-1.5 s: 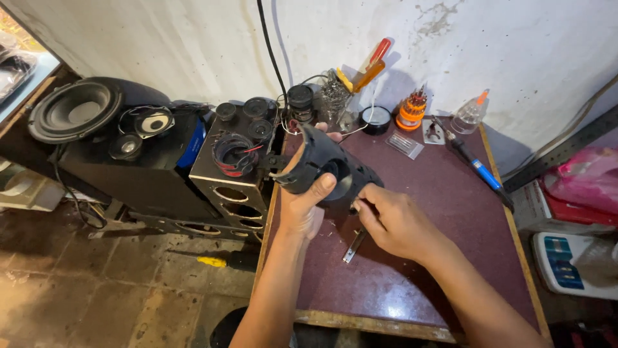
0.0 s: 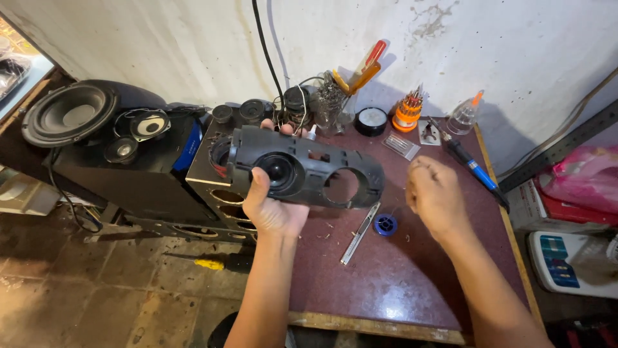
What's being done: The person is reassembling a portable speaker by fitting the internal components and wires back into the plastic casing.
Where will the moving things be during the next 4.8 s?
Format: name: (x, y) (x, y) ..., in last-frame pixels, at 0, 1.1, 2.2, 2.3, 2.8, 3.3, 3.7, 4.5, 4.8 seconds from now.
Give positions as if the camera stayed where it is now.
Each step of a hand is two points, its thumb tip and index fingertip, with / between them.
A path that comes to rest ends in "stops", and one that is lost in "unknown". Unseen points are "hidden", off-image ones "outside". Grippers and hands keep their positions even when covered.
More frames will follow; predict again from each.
black plastic speaker casing: (307, 172) (301, 170) (291, 167) (291, 167) (303, 167) (310, 171) (311, 169) (317, 171) (318, 172)
silver utility knife: (360, 233) (341, 244) (407, 201) (418, 197) (401, 179) (378, 202) (377, 201) (369, 205) (368, 208)
left hand: (254, 169)/(264, 119) (238, 166)/(254, 121) (229, 166)/(243, 128) (231, 167)/(243, 127) (248, 162)/(265, 122) (258, 154)/(284, 124) (279, 155)/(287, 123) (316, 173)/(308, 125) (323, 177)/(311, 123)
right hand: (411, 174)/(410, 190) (355, 238)/(347, 236) (419, 200)/(403, 196) (429, 202)/(417, 192) (409, 186)/(398, 167) (395, 214)/(377, 201) (393, 211)/(389, 207) (381, 215)/(390, 214) (382, 218)/(391, 219)

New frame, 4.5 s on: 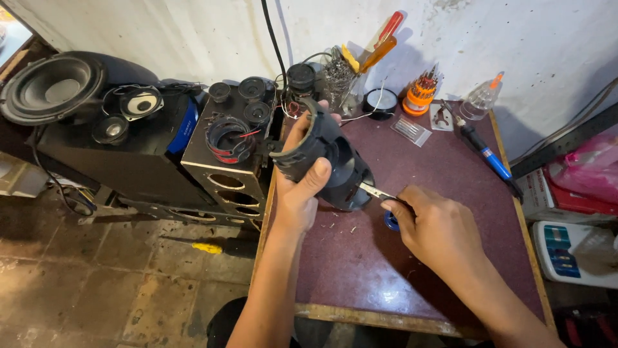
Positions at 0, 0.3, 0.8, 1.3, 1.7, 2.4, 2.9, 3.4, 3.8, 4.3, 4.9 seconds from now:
black plastic speaker casing: (326, 159) (328, 159) (332, 160) (332, 160) (333, 161) (336, 164) (328, 159) (364, 153) (366, 156) (310, 98) (314, 106)
silver utility knife: (384, 197) (383, 200) (385, 200) (381, 205) (381, 205) (371, 215) (403, 185) (438, 165) (430, 160) (392, 202) (386, 133)
blue solder spool: (392, 221) (392, 221) (392, 221) (392, 221) (392, 221) (392, 221) (392, 221) (392, 221) (392, 221) (396, 214) (363, 124)
left hand: (326, 161)/(316, 106) (335, 166)/(320, 104) (343, 168)/(324, 106) (345, 170)/(324, 107) (347, 173)/(326, 109) (352, 176)/(329, 110) (292, 153)/(296, 98) (352, 171)/(331, 133) (340, 147)/(332, 155) (261, 128)/(267, 125) (265, 131)/(271, 129)
right hand: (390, 205)/(400, 204) (391, 209)/(400, 209) (393, 207)/(404, 207) (390, 213)/(398, 212) (390, 212)/(398, 215) (386, 216)/(390, 235) (397, 196)/(403, 188) (415, 176)/(425, 182) (410, 175)/(418, 176) (391, 232)/(398, 208) (380, 153)/(394, 138)

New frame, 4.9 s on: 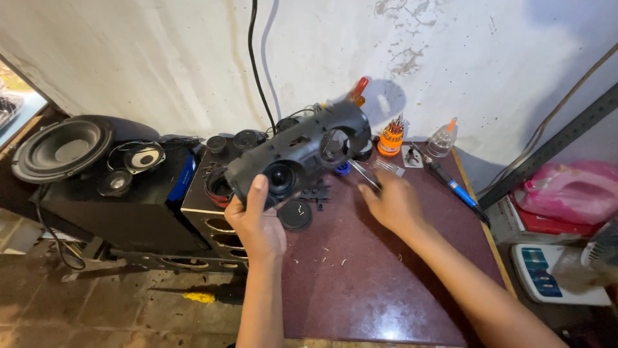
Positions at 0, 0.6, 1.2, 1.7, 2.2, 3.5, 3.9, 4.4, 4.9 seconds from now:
black plastic speaker casing: (300, 157) (367, 195) (361, 199) (363, 199) (364, 199) (363, 198) (364, 198) (345, 182) (346, 175)
silver utility knife: (365, 174) (402, 224) (392, 223) (390, 227) (391, 225) (389, 228) (393, 223) (394, 225) (373, 236)
left hand: (260, 178)/(265, 177) (346, 205)/(345, 204) (340, 215)/(334, 207) (344, 215)/(340, 205) (344, 216)/(340, 204) (345, 213)/(342, 201) (343, 211)/(340, 201) (311, 194)/(309, 191) (299, 195)/(304, 185)
right hand: (361, 191)/(372, 178) (406, 236)/(411, 248) (394, 239)/(394, 228) (391, 235)/(385, 227) (394, 240)/(390, 231) (389, 235)/(382, 224) (396, 237)/(391, 226) (402, 232)/(400, 240) (379, 246)/(372, 233)

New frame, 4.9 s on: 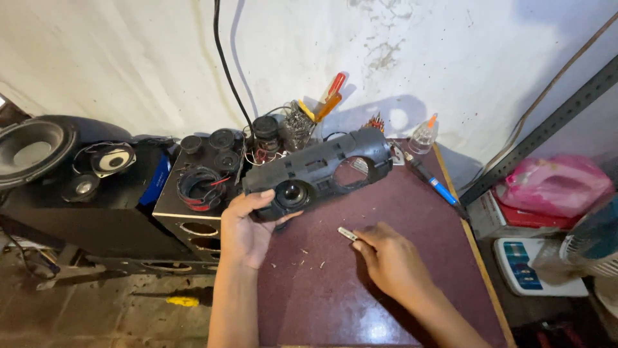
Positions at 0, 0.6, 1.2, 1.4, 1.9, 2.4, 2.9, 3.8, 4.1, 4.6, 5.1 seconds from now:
black plastic speaker casing: (320, 174) (326, 184) (330, 198) (331, 199) (327, 197) (328, 197) (328, 197) (324, 189) (325, 190) (326, 192) (340, 198)
silver utility knife: (351, 236) (367, 245) stops
left hand: (271, 197)/(277, 186) (287, 199)/(287, 193) (303, 205)/(301, 201) (304, 204)/(303, 200) (299, 199)/(298, 197) (302, 202)/(301, 199) (302, 201)/(301, 197) (276, 182)/(283, 189) (278, 183)/(284, 189) (288, 183)/(282, 200) (312, 203)/(305, 201)
right hand: (358, 246)/(351, 232) (364, 211)/(360, 202) (366, 220)/(368, 228) (364, 221)/(368, 227) (365, 212)/(366, 203) (352, 216)/(343, 215) (354, 212)/(348, 215) (421, 184)/(409, 196) (399, 184)/(395, 174) (387, 190)/(376, 180) (375, 194)/(392, 195)

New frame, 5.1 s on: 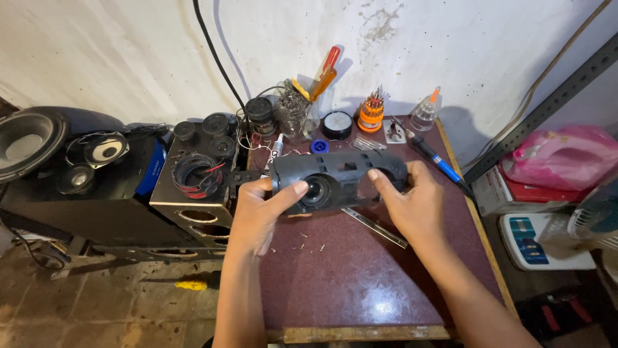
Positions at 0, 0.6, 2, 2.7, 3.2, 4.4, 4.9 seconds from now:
black plastic speaker casing: (338, 181) (338, 176) (301, 170) (318, 181) stops
left hand: (309, 187)/(302, 185) (252, 171)/(277, 164) (286, 159)/(282, 159) (314, 167)/(303, 164) stops
right hand: (375, 176)/(393, 175) (376, 182)/(371, 192) (340, 214)/(339, 209) (338, 223)/(350, 233) (339, 215)/(349, 226) (335, 216)/(334, 219) (333, 216)/(338, 219)

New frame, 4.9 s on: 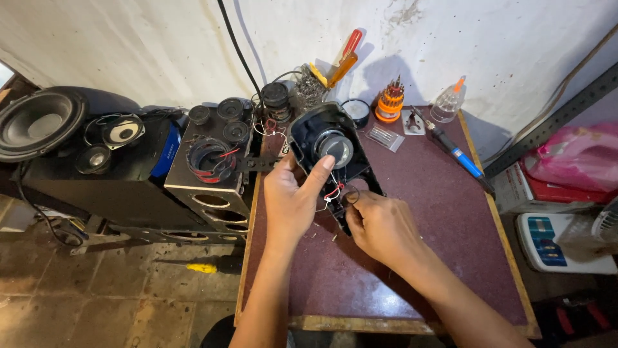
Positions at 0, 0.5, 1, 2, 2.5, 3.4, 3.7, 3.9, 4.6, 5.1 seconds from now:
black plastic speaker casing: (336, 167) (333, 162) (330, 161) (319, 159) (318, 158) (306, 153) (314, 157) (320, 161) stops
left hand: (332, 157)/(323, 150) (321, 159)/(315, 154) (321, 155)/(314, 153) (304, 147)/(301, 147) (304, 147)/(299, 146) (286, 142)/(283, 144) (308, 150)/(297, 148) (316, 154)/(305, 148) (321, 160)/(308, 156) (317, 155)/(306, 153)
right hand: (346, 207)/(351, 210) (352, 200)/(356, 205) (357, 197)/(351, 196) (361, 196)/(351, 196) (362, 191)/(351, 193) (352, 208)/(343, 201) (341, 197)/(345, 198) (342, 196)/(341, 197) (348, 203)/(352, 197) (358, 199)/(359, 193)

